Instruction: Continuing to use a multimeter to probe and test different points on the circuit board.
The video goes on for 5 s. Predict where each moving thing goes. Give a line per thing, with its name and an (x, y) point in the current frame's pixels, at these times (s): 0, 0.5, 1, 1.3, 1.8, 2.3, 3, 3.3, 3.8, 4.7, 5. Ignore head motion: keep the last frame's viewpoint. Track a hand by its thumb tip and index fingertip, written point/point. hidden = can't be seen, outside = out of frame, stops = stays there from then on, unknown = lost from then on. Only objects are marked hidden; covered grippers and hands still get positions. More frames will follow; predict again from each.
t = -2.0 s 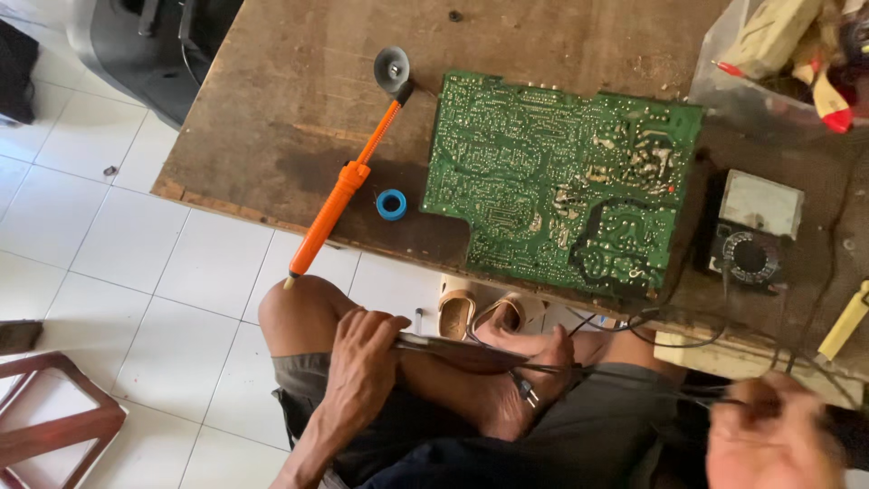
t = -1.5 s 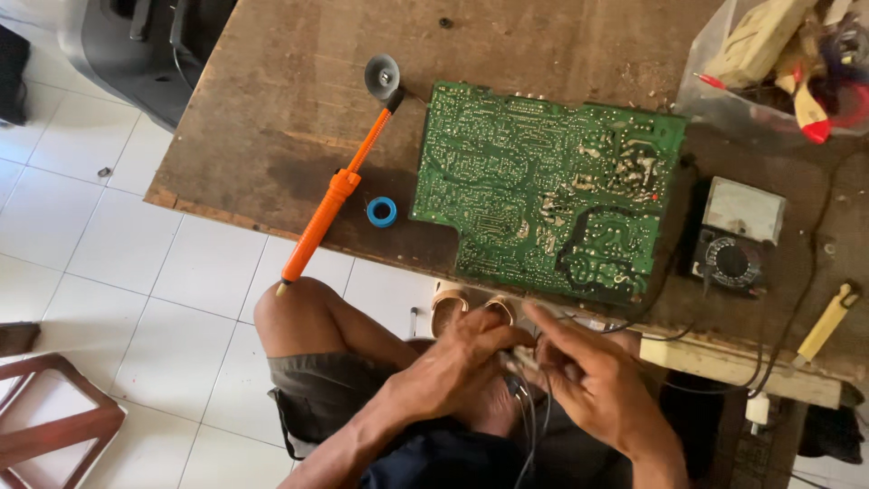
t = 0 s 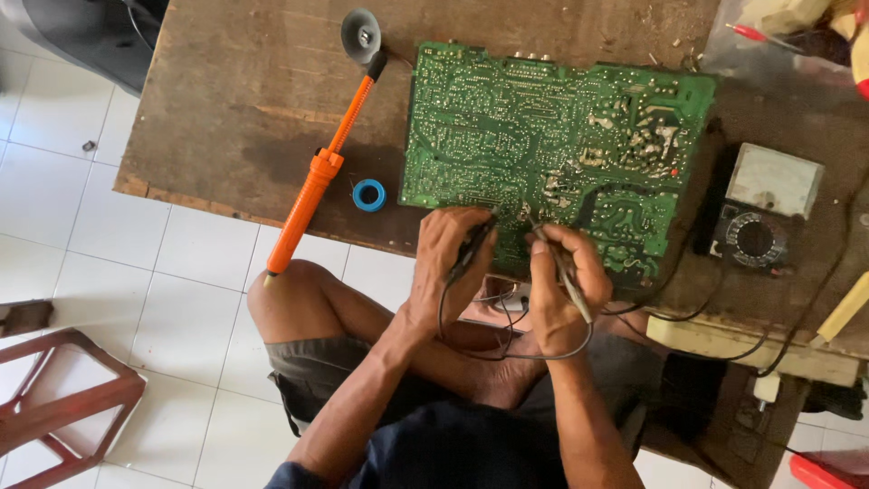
black multimeter probe: (471, 249) (476, 253) (477, 256) (490, 261) (491, 248) (491, 240) (502, 237) (492, 243) (491, 239) (489, 220) (490, 221)
grey multimeter probe: (565, 277) (564, 284) (543, 287) stops
left hand: (496, 237)/(490, 216) (501, 238)/(499, 217) (502, 241)/(501, 219) (518, 242)/(517, 221) (518, 232)/(516, 213) (516, 220)/(515, 202) (524, 223)/(526, 208) (521, 221)/(518, 204) (518, 219)/(516, 204) (511, 201)/(511, 186) (510, 203)/(513, 189)

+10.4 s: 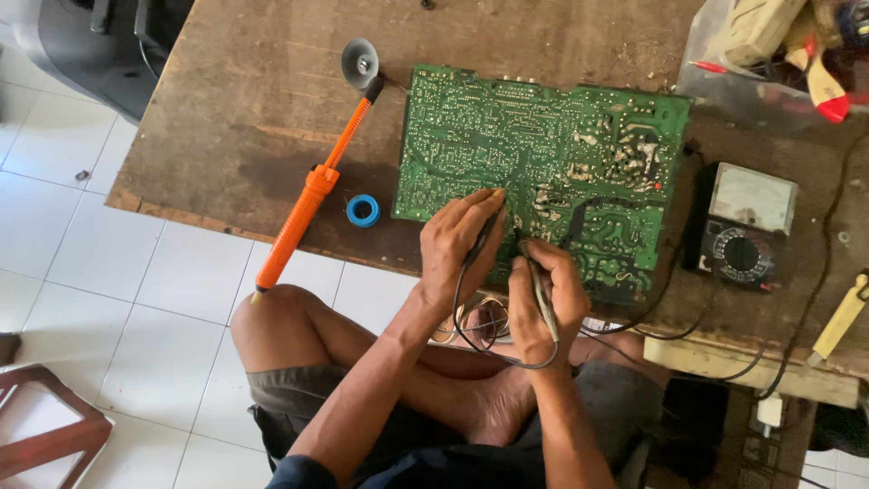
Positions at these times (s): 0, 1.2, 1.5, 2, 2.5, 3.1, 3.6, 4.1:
black multimeter probe: (482, 238) (474, 236) (473, 236) (467, 233) stops
left hand: (506, 215)/(505, 201) (496, 216)/(492, 198) (496, 217)/(493, 196) (488, 215)/(486, 191) stops

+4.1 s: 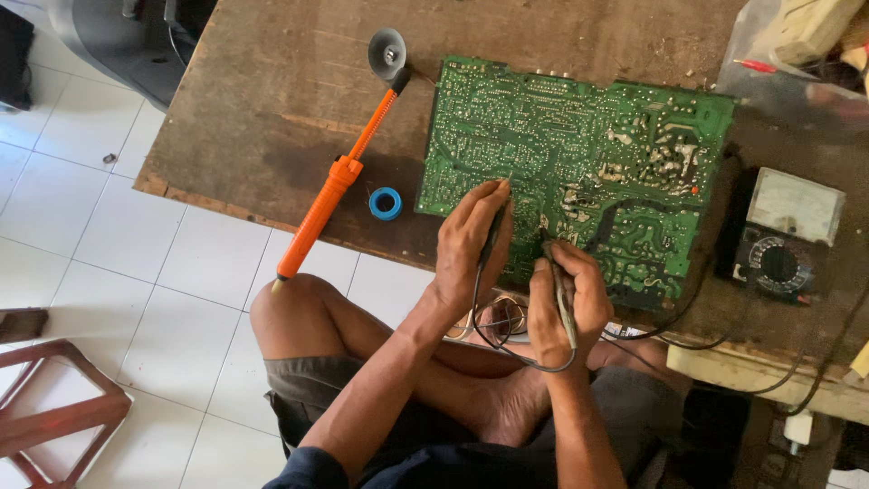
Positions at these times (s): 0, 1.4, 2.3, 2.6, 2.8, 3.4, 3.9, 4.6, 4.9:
black multimeter probe: (492, 231) (468, 225) (475, 224) (475, 223) (475, 223) (464, 228) stops
left hand: (514, 209)/(512, 187) (488, 198)/(485, 182) (494, 196)/(494, 184) (493, 197)/(493, 183) (492, 200)/(491, 181) (484, 206)/(478, 186) stops

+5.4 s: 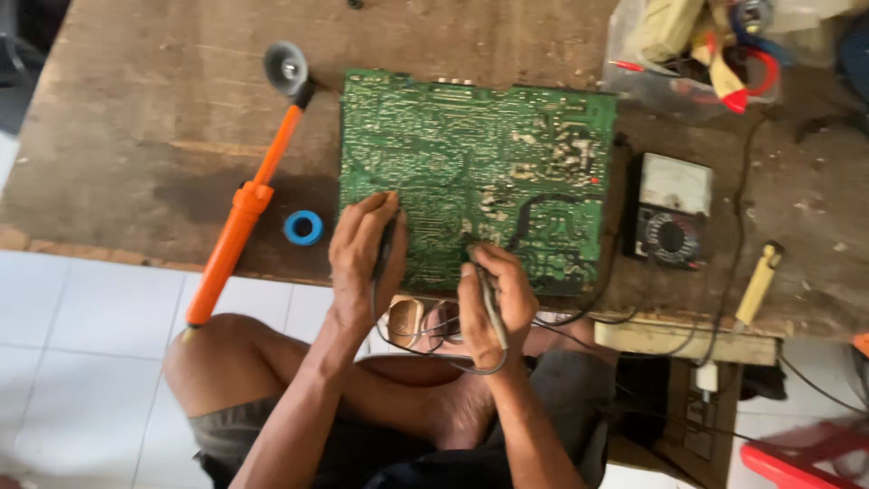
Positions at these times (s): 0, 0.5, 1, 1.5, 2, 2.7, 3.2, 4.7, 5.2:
black multimeter probe: (386, 244) (387, 255) (386, 253) (383, 245) (383, 244) (379, 247) (382, 248) (367, 255) (354, 262)
left hand: (405, 217)/(400, 203) (403, 228)/(398, 208) (401, 225)/(396, 206) (397, 220)/(390, 199) (401, 215)/(394, 202) (397, 220)/(393, 205) (399, 218)/(395, 206) (385, 230)/(376, 217) (373, 236)/(362, 223)

